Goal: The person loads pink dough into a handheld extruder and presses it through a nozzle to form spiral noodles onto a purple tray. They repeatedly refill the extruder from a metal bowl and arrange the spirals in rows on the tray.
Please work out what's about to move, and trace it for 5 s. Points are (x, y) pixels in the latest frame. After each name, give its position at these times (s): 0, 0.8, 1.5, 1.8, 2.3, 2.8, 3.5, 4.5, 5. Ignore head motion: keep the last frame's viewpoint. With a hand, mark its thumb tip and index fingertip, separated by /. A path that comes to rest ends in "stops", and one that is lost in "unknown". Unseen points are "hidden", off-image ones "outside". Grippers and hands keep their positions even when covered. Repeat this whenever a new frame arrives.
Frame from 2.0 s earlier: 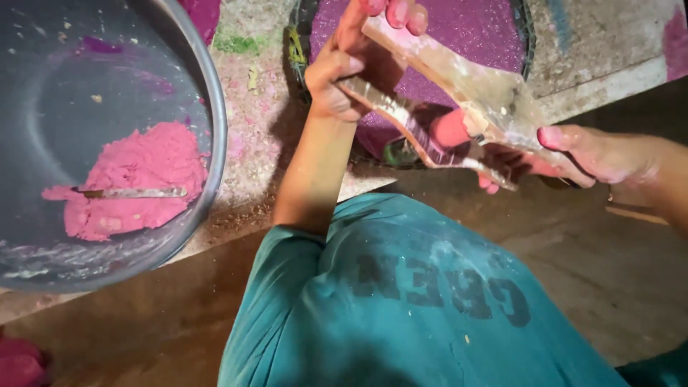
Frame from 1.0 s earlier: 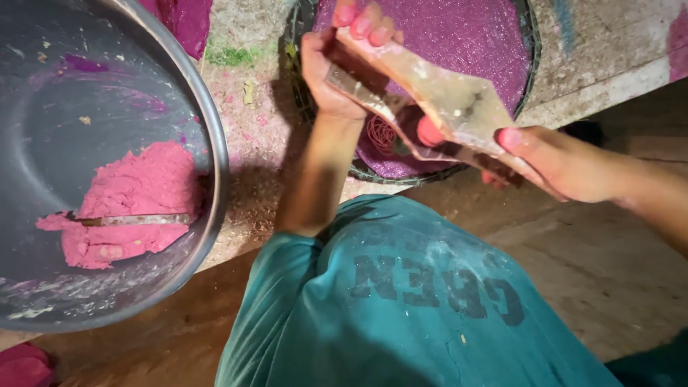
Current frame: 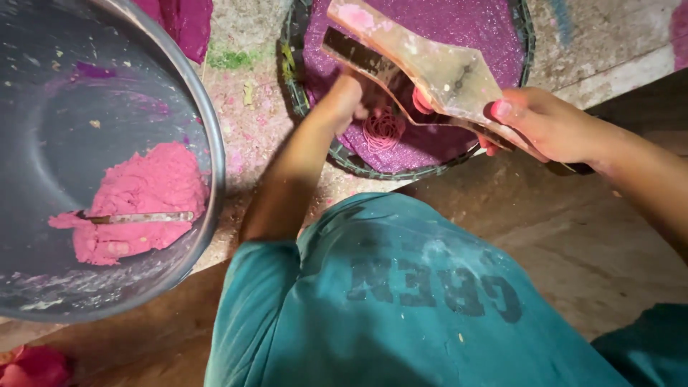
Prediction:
handheld metal dough extruder: (435, 84) (420, 72) (382, 46) (406, 35) (410, 33) (409, 29) (481, 13) outside outside
left hand: (361, 48)/(387, 65) outside outside outside outside (343, 42)/(365, 42) (367, 82)/(374, 75) outside outside
right hand: (496, 106)/(488, 140) (484, 73)/(459, 122) (440, 58)/(449, 100) (465, 42)/(477, 87) (463, 41)/(472, 82) (452, 45)/(462, 69) (541, 55)/(480, 66) outside/(451, 23) outside

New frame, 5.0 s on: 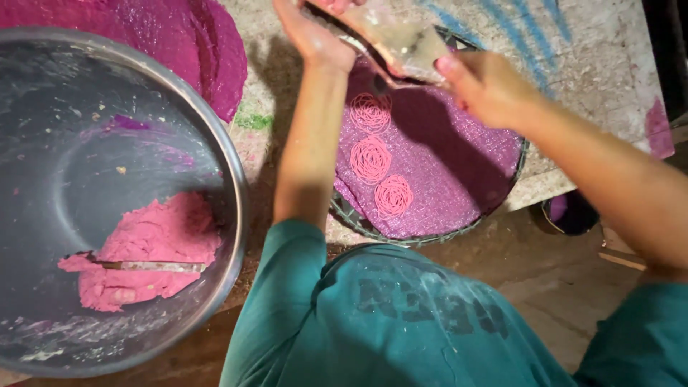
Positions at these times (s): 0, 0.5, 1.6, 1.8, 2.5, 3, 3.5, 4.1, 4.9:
handheld metal dough extruder: (400, 52) (410, 51) (466, 39) (468, 43) (430, 98) (323, 374) (59, 285) outside outside
lump of pink dough: (151, 250) (151, 250) (151, 250) (151, 250) (151, 250) (151, 250) (151, 250) (102, 254) (92, 261)
left hand: outside/(308, 4) outside (334, 114)/(337, 99) (346, 114)/(354, 90) (431, 169)/(430, 133) (308, 355)/(327, 310) (28, 341)/(56, 317) outside outside
right hand: (444, 63)/(447, 87) (456, 63)/(459, 81) (508, 65)/(486, 91) (514, 67)/(486, 94) (485, 159)/(487, 124) outside/(382, 356) (2, 265)/outside (55, 304)/(42, 281) (87, 296)/(89, 276)

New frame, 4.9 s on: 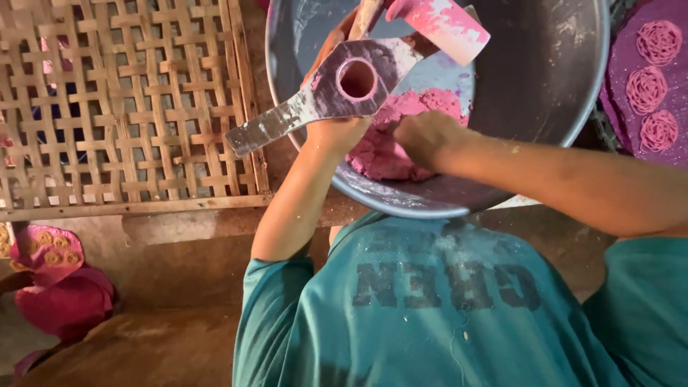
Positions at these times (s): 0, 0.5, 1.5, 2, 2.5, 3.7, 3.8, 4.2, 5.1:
handheld metal dough extruder: (363, 70) (361, 48) (440, 109) (451, 117) (411, 58) outside outside outside outside
flat metal dough knife: hidden (440, 172) (535, 122) (529, 142) (433, 109) (365, 135) stops
round tray with purple liner: (658, 91) (658, 91) (658, 91) (658, 91) (658, 91) (658, 91) (658, 91) (658, 91) outside
lump of pink dough: (403, 133) (587, 120) stops
left hand: (390, 70)/(367, 14) (383, 63)/(362, 14) (450, 140)/(457, 87) (439, 140)/(459, 79) (415, 77)/(409, 6) (644, 226)/(619, 201) (686, 249)/(656, 223) outside (614, 67)/(611, 42)
right hand: (418, 163)/(418, 146) (465, 179)/(443, 167) (511, 162)/(511, 147) (513, 171)/(511, 153) (478, 153)/(473, 123) outside outside outside outside

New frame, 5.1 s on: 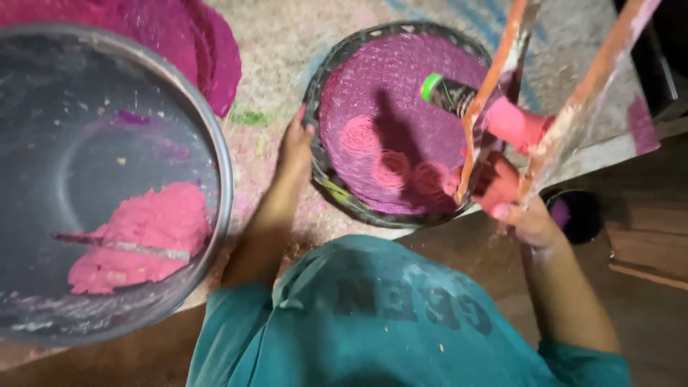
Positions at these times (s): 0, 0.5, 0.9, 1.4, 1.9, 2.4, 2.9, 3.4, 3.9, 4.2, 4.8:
handheld metal dough extruder: (511, 120) (390, 157) (393, 132) (381, 121) (380, 118) (407, 108) (424, 97) (454, 100) (452, 102) (419, 106) (396, 70)
round tray with purple liner: (409, 124) (413, 137) stops
left hand: (313, 128)/(305, 108) (271, 98)/(323, 62) (299, 56)/(319, 58) (272, 43)/(301, 56) (264, 39)/(301, 54) (306, 37)/(339, 50) (331, 144)/(340, 125) (330, 142)/(337, 136) (370, 104)/(375, 94) (322, 19)/(363, 34) outside/(330, 9)
right hand: (500, 214)/(471, 154) (461, 184)/(412, 187) (450, 154)/(433, 184) (432, 145)/(427, 174) (428, 141)/(427, 173) (449, 134)/(437, 151) (460, 132)/(442, 139) (496, 139)/(454, 149) (493, 139)/(452, 153) (459, 120)/(442, 154) (430, 86)/(433, 118)

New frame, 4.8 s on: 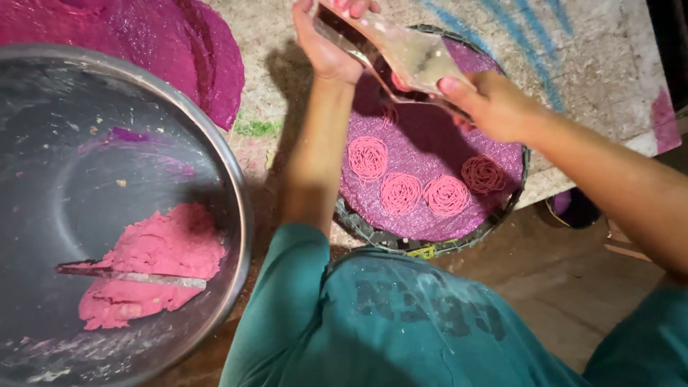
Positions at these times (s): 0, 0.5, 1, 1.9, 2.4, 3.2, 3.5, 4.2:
handheld metal dough extruder: (409, 67) (412, 60) (437, 55) (452, 98) (464, 96) (466, 101) (489, 83) (529, 82)
left hand: outside/(333, 6) outside/(334, 1) outside (372, 30)/(391, 24) (393, 20)/(400, 41) (396, 24)/(398, 47) (414, 5)/(432, 22) (417, 107)/(425, 85)
right hand: (447, 82)/(451, 114) (453, 73)/(458, 112) (476, 72)/(480, 102) (508, 107)/(492, 146) (504, 109)/(501, 127) (508, 118)/(506, 140) (526, 105)/(522, 106) (558, 116)/(539, 125)

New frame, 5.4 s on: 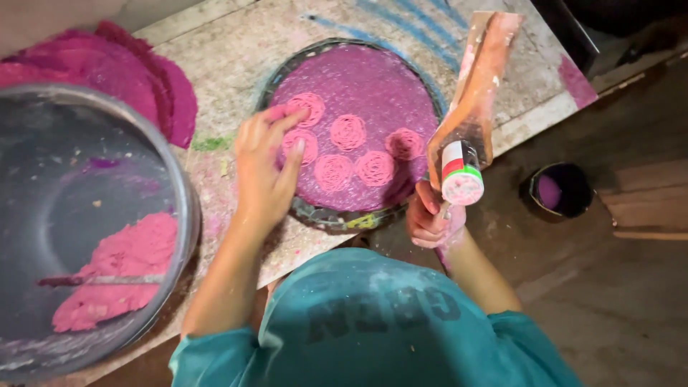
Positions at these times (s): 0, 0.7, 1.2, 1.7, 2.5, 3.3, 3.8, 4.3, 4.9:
handheld metal dough extruder: (464, 134) (200, 236) (124, 290) outside outside outside outside outside outside
flat metal dough knife: (102, 279) (102, 279) (102, 279) (102, 279) (102, 279) (101, 251) (74, 300) (65, 222) outside
lump of pink dough: (120, 271) (120, 271) (120, 271) (120, 271) (120, 271) (80, 298) (4, 304) outside outside
left hand: (302, 145)/(303, 113) (98, 380)/outside outside outside outside outside outside outside outside
right hand: (446, 191)/(438, 210) (189, 294)/(218, 323) (142, 336)/(107, 378) outside unknown

